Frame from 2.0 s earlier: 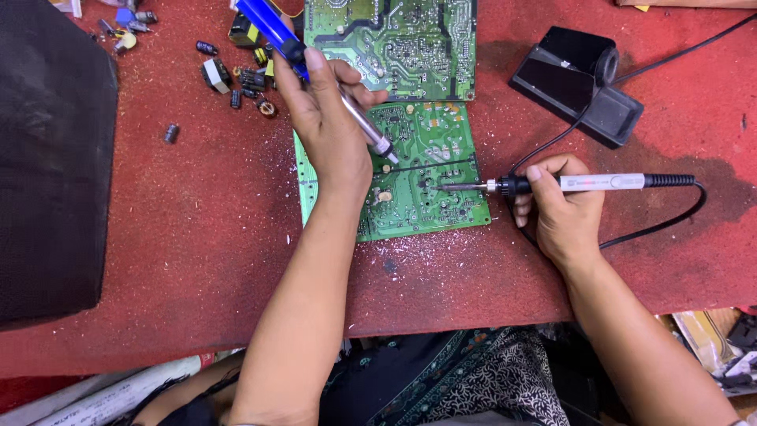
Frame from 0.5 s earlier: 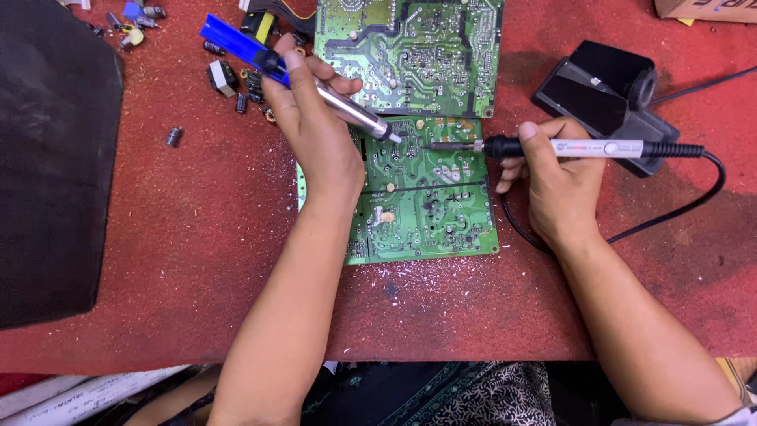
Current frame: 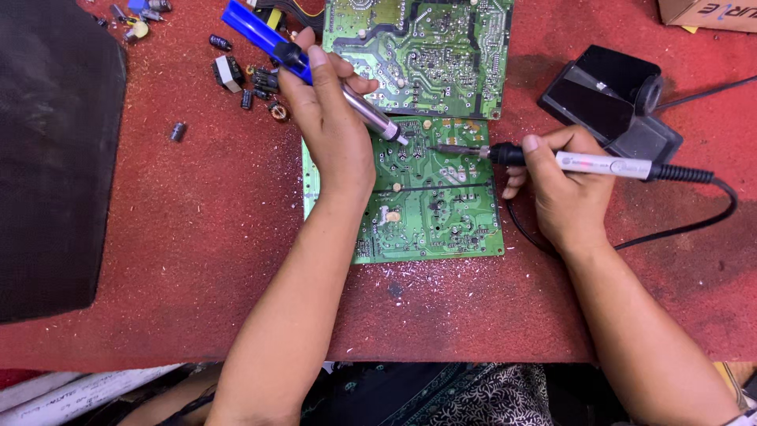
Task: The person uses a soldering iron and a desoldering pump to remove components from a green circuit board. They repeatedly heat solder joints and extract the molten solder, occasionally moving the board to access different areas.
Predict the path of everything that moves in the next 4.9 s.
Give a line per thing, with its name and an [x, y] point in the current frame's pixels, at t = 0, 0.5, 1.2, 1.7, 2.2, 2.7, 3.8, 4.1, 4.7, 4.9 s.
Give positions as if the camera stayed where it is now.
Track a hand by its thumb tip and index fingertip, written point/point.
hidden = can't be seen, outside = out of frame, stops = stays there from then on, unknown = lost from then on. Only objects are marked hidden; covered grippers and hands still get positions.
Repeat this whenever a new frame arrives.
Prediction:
white and black soldering iron: [565, 161] [543, 206] [524, 229] [519, 232] [521, 235] [542, 209] [574, 160] [571, 169] [601, 161] [601, 157]
blue and silver desoldering pump: [312, 73] [321, 73] [326, 68] [328, 68] [330, 67] [330, 67] [313, 65] [302, 70] [325, 73] [355, 63]
left hand: [314, 57]/[311, 35] [327, 61]/[324, 38] [335, 58]/[327, 31] [338, 58]/[328, 29] [341, 58]/[330, 28] [338, 55]/[330, 27] [320, 52]/[310, 26] [309, 52]/[300, 30] [323, 50]/[318, 32] [358, 41]/[351, 23]
right hand: [528, 138]/[535, 156] [501, 182]/[514, 185] [483, 199]/[501, 199] [479, 207]/[497, 207] [479, 212]/[495, 208] [500, 186]/[509, 184] [550, 135]/[549, 133] [548, 147]/[539, 150] [564, 126]/[572, 150] [555, 127]/[564, 142]

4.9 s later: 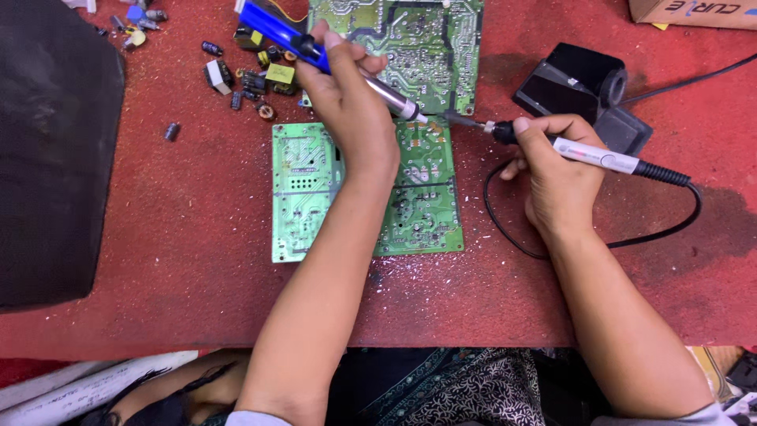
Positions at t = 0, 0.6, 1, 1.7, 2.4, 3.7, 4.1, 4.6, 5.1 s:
white and black soldering iron: [563, 147] [566, 130] [568, 129] [568, 132] [565, 134] [562, 144] [563, 145] [565, 141] [570, 135]
blue and silver desoldering pump: [329, 63] [326, 70] [336, 69] [344, 68] [346, 66] stops
left hand: [330, 42]/[324, 26] [325, 57]/[322, 36] [340, 58]/[334, 36] [351, 62]/[346, 39] [356, 60]/[348, 37] [369, 58]/[360, 39] [369, 59]/[362, 41] [369, 59]/[360, 40] [364, 57]/[356, 39]
right hand: [520, 119]/[530, 133] [540, 110]/[530, 124] [535, 107]/[534, 120] [531, 112]/[534, 123] [528, 115]/[528, 124] [517, 126]/[516, 134] [518, 127]/[518, 132] [516, 131]/[521, 129] [526, 119]/[526, 122]

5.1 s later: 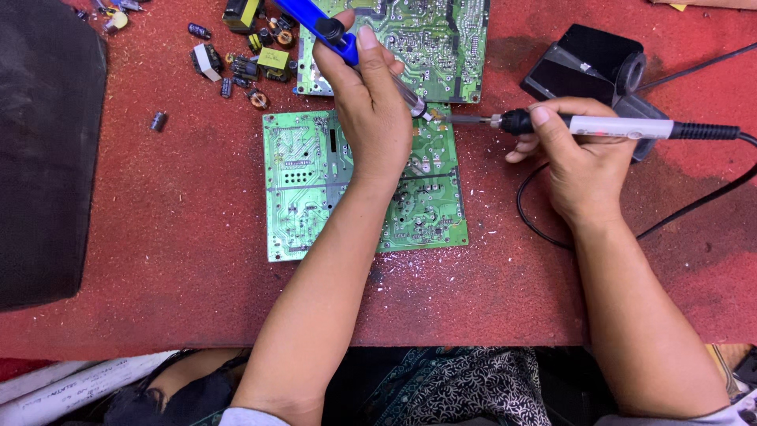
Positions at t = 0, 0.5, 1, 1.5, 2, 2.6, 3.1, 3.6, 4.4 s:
white and black soldering iron: [584, 125] [577, 128] [576, 125] [577, 124] [578, 121] [578, 119] [577, 117] stops

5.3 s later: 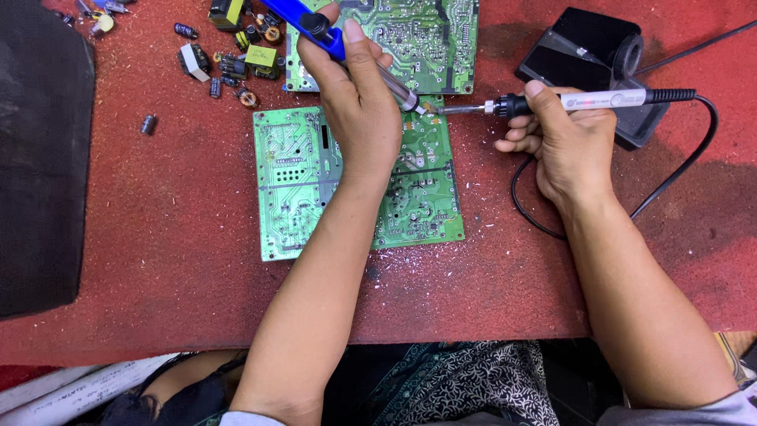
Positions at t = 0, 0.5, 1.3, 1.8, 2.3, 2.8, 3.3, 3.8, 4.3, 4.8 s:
white and black soldering iron: [565, 102] [566, 102] [568, 104] [579, 74] [569, 47] [567, 60] [570, 58] [570, 126] [564, 143] [564, 142]
right hand: [530, 87]/[528, 96] [530, 88]/[529, 97] [537, 86]/[534, 97] [518, 65]/[519, 78] [508, 44]/[514, 70] [504, 56]/[511, 72] [507, 49]/[518, 71] [509, 99]/[529, 120] [523, 112]/[533, 129] [525, 114]/[533, 128]

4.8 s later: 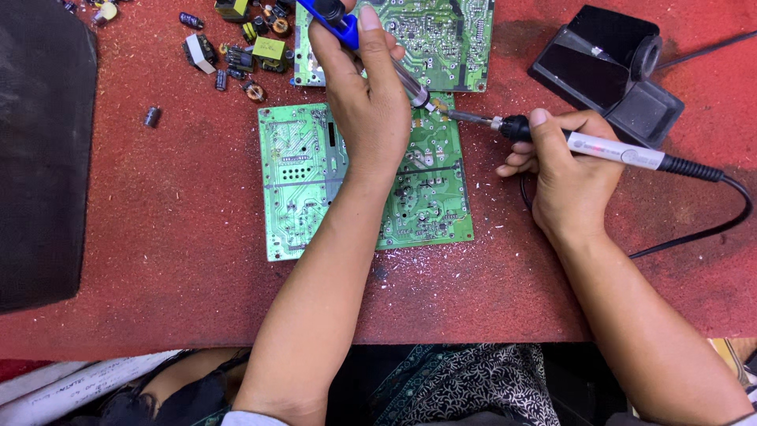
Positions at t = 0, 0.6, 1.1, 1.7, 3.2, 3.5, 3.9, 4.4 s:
white and black soldering iron: [580, 143] [559, 174] [550, 181] [559, 170] [555, 172] [560, 166] [560, 167] [577, 141]
right hand: [540, 113]/[548, 127] [514, 133]/[527, 150] [505, 142]/[518, 149] [511, 134]/[523, 146] [510, 132]/[520, 147] [514, 129]/[524, 146] [514, 130]/[526, 144] [534, 111]/[543, 131]

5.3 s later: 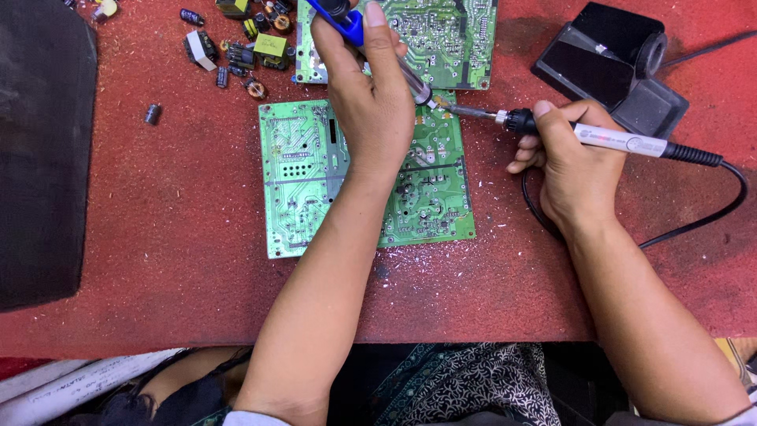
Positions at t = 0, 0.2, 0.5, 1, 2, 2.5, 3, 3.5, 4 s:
white and black soldering iron: [582, 134] [585, 133] [586, 129] [585, 133] [581, 158] [573, 159] [539, 191] [520, 207] [502, 217]
right hand: [543, 102]/[550, 124] [538, 99]/[552, 124] [539, 98]/[553, 124] [533, 101]/[551, 128] [532, 121]/[543, 139] [523, 123]/[534, 136] [495, 150]/[512, 158] [478, 163]/[497, 168] [464, 173]/[485, 179]

